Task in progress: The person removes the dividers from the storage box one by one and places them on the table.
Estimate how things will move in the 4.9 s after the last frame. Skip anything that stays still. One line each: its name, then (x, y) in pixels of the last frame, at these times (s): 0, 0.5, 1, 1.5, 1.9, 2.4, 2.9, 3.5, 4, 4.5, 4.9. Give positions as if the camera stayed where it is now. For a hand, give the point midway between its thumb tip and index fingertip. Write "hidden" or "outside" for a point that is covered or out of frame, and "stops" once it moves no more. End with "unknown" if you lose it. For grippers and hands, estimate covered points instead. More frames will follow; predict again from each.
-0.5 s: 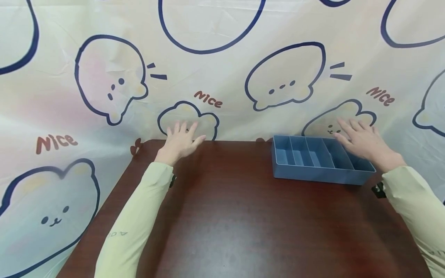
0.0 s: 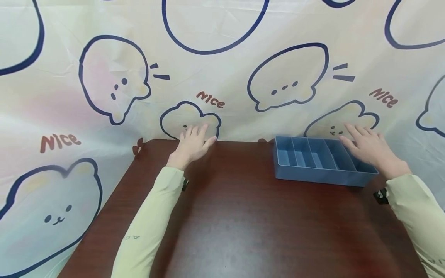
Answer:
left hand: (207, 131) (217, 134) (226, 137) (236, 139) (247, 140) (262, 143) (269, 144) (273, 146) (276, 148) stops
right hand: (338, 129) (344, 131) (348, 135) (351, 139) (353, 141) (358, 142) (362, 146) (365, 149) (365, 151) (364, 152) (366, 155)

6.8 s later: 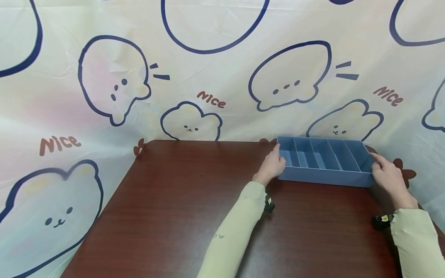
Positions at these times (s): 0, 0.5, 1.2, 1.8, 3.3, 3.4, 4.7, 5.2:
left hand: (276, 150) (274, 151) (272, 151) (270, 151) (264, 152) (264, 152) (262, 153) (260, 153)
right hand: (369, 156) (367, 155) (364, 156) (361, 156) (355, 155) (354, 155) (351, 156) (350, 156)

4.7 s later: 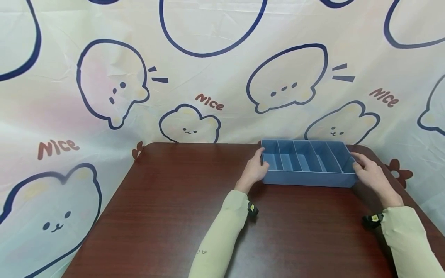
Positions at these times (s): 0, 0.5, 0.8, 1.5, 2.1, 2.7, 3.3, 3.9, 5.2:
right hand: (349, 157) (347, 157) (346, 157) (344, 157) (341, 157) (339, 157) (337, 156) (334, 157) (329, 157)

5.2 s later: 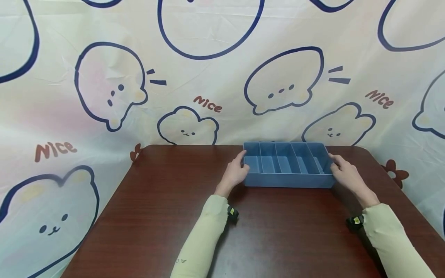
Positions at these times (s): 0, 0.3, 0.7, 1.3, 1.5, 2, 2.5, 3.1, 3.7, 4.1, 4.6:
left hand: (242, 158) (241, 158) (238, 158) (236, 158) (235, 158) (233, 158) (231, 158) (229, 158) (227, 158) stops
right hand: (326, 158) (325, 158) (323, 158) (320, 157) (319, 157) (317, 157) (315, 157) (312, 156) (310, 156) (309, 156) (307, 156)

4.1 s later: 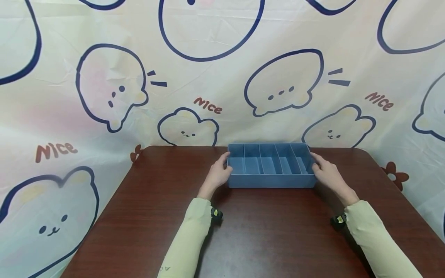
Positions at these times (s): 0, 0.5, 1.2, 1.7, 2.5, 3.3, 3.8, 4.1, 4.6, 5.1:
left hand: (225, 159) (224, 159) (221, 160) (219, 160) (216, 160) (214, 160) (212, 160) stops
right hand: (309, 157) (307, 157) (304, 158) (302, 158) (299, 158) (296, 158) (294, 158) stops

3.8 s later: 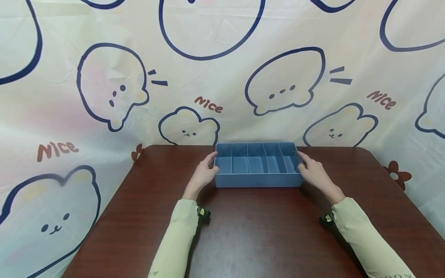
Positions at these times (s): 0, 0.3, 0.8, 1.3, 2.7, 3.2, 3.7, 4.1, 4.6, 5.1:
blue storage box with dividers: (258, 165) (258, 165) (258, 165) (258, 165) (250, 167) (250, 167) (249, 168) (251, 166) stops
right hand: (296, 157) (295, 157) (293, 158) (294, 158) (282, 147) (277, 148) (276, 150) (276, 149) (274, 152) (274, 154)

